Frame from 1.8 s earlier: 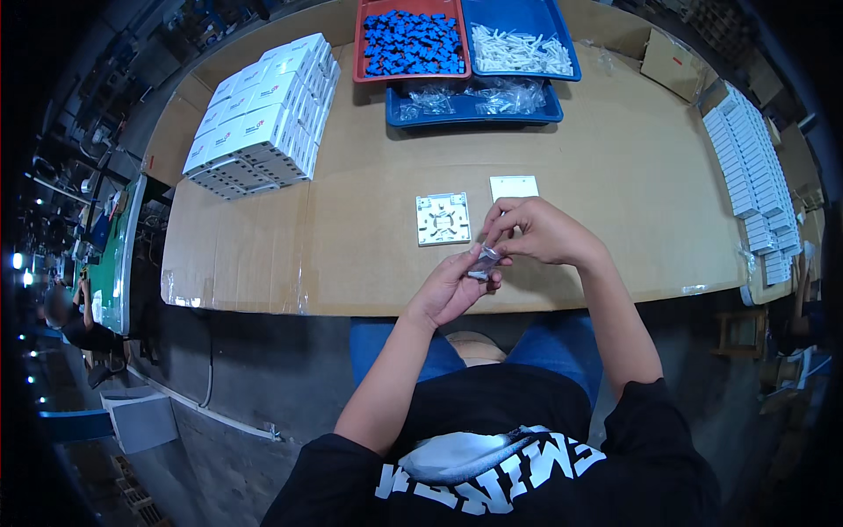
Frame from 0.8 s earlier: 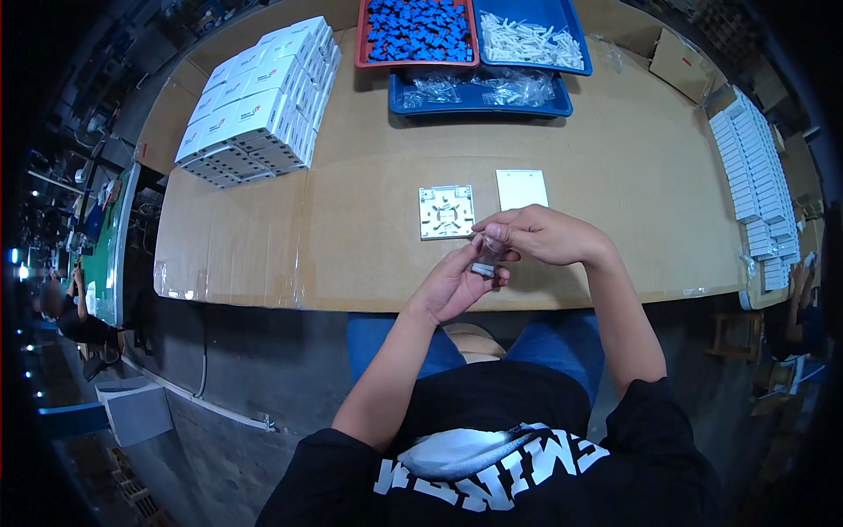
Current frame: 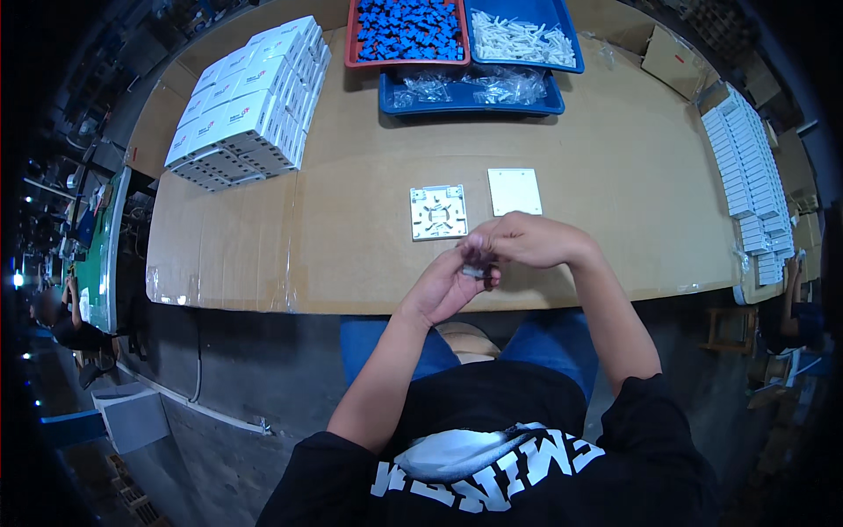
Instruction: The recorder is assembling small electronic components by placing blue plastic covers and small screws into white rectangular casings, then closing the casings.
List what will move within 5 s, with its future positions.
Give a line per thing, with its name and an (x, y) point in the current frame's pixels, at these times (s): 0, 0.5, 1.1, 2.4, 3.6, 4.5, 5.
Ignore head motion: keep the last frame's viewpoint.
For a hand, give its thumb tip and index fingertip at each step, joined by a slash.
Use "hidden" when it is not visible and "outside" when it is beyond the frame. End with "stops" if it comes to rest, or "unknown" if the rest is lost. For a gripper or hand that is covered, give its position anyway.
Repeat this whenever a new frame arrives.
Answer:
thin translucent white tube: hidden hidden hidden (542, 12) (501, 241) hidden hidden
right hand: (473, 239)/(468, 254) (518, 125)/(512, 132) (554, 55)/(548, 48) (543, 7)/(534, 6) (516, 239)/(513, 234) (494, 237)/(481, 245) (480, 247)/(471, 256)

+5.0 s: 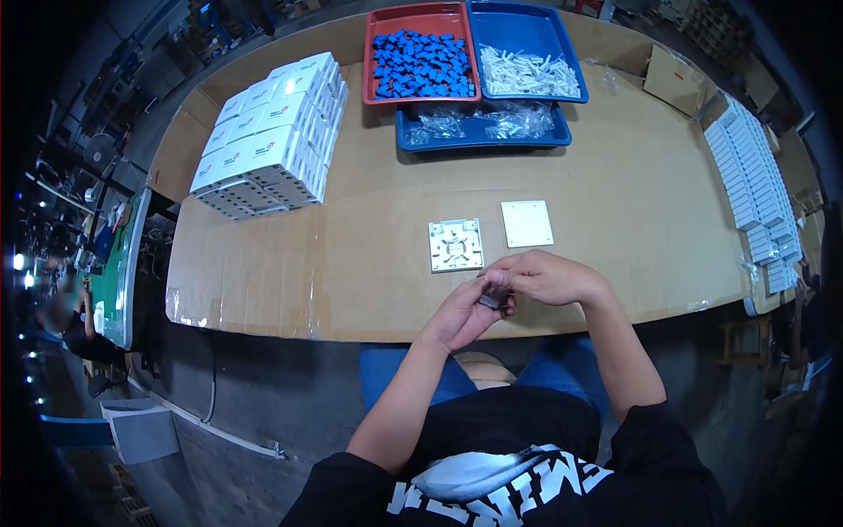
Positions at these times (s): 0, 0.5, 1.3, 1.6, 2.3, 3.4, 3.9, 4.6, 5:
small clear plastic parts bag: (494, 292) (492, 286) (492, 288) (495, 285) (505, 263) (541, 275) (531, 283) (533, 245) (517, 251)
left hand: (484, 272)/(511, 272) (481, 271)/(511, 271) (482, 273)/(512, 271) (483, 268)/(515, 268) (501, 253)/(518, 242) (521, 255)/(547, 252) (519, 254)/(542, 262) (521, 249)/(520, 237) (496, 248)/(496, 236)
right hand: (495, 276)/(486, 285) (502, 257)/(490, 262) (553, 95)/(559, 96) (561, 85)/(564, 89) (601, 146)/(601, 133) (558, 254)/(552, 250) (550, 281)/(542, 272) (543, 241)/(544, 203) (530, 242)/(526, 226)

